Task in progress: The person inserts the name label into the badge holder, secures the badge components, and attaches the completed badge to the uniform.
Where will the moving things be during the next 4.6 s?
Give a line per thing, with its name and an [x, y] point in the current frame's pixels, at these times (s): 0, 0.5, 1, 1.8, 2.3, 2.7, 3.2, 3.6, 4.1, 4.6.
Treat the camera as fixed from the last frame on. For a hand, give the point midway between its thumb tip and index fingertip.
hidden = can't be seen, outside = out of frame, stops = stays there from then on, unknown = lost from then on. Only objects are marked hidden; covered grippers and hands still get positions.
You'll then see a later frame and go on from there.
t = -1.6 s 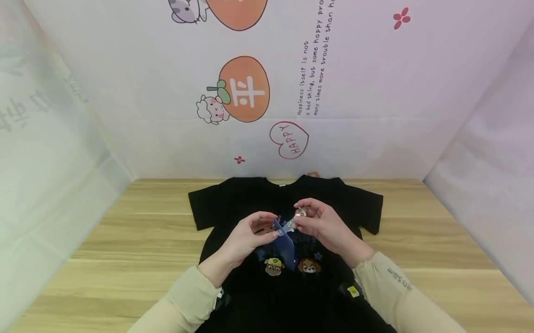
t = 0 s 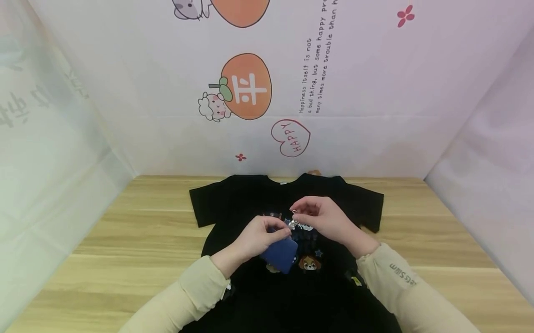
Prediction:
blue badge holder: [280, 253] [277, 254] [273, 258] [269, 250] [276, 249] [275, 250] [273, 252] [275, 248] [275, 246] [285, 246]
metal badge clip with pin and strap: [293, 223] [293, 225] [294, 228] [296, 226] [298, 220] [300, 219] [299, 221] [300, 219] [299, 218] [304, 214]
left hand: [296, 232] [295, 235] [295, 239] [296, 233] [299, 229] [300, 230] [299, 231] [302, 228] [299, 228] [305, 225]
right hand: [298, 214] [299, 217] [300, 222] [302, 220] [304, 209] [305, 211] [304, 212] [306, 209] [304, 210] [310, 204]

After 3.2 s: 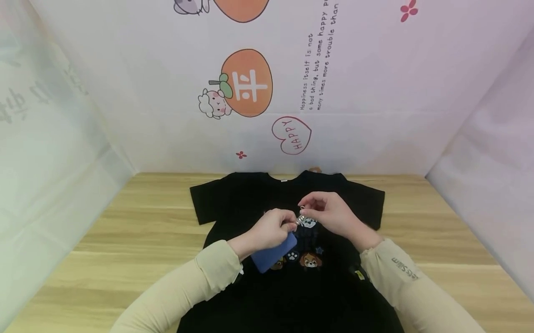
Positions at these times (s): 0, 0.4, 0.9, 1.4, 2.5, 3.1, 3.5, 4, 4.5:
blue badge holder: [274, 250] [276, 246] [276, 245] [287, 245] [297, 249] [310, 243] [308, 246] [306, 252] [306, 254]
left hand: [300, 229] [303, 226] [300, 226] [306, 223] [308, 223] [307, 210] [309, 215] [307, 211] [307, 209]
right hand: [305, 210] [308, 207] [305, 208] [312, 202] [315, 215] [315, 209] [314, 210] [317, 214] [317, 213]

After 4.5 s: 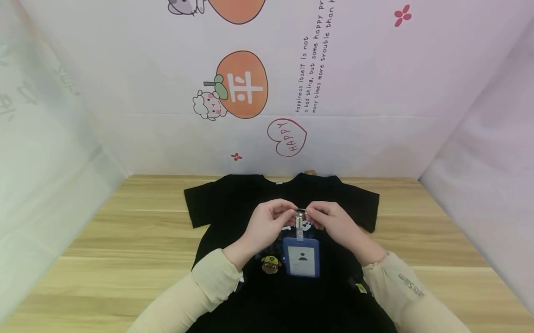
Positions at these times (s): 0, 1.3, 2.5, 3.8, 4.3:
blue badge holder: [301, 257] [299, 261] [306, 261] [315, 261] [318, 260]
metal badge clip with pin and strap: [300, 221] [298, 225] [313, 224] [322, 227] [326, 228]
left hand: [302, 211] [300, 213] [316, 214] [327, 220] [332, 221]
right hand: [313, 216] [307, 217] [333, 207] [340, 219] [341, 212]

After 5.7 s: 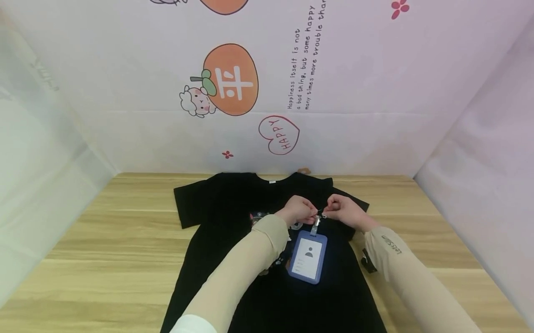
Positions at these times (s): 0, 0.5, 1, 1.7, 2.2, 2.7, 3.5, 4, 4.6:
blue badge holder: [309, 257] [307, 257] [305, 257] [308, 256] [307, 257] [308, 255] [310, 256] [317, 256] [333, 255]

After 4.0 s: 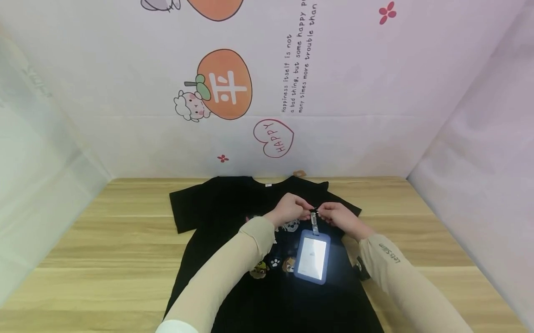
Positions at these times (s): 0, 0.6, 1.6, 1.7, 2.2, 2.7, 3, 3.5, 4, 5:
blue badge holder: [313, 257] [329, 255] [333, 256] [333, 256] [331, 258] stops
left hand: [316, 212] [317, 212] [315, 215] [315, 215] [316, 215] [312, 211] [296, 202] [255, 200] [227, 215] unknown
right hand: [324, 214] [325, 211] [323, 212] [323, 213] [324, 214] [325, 217] [330, 214] [341, 212] [337, 218] [353, 217]

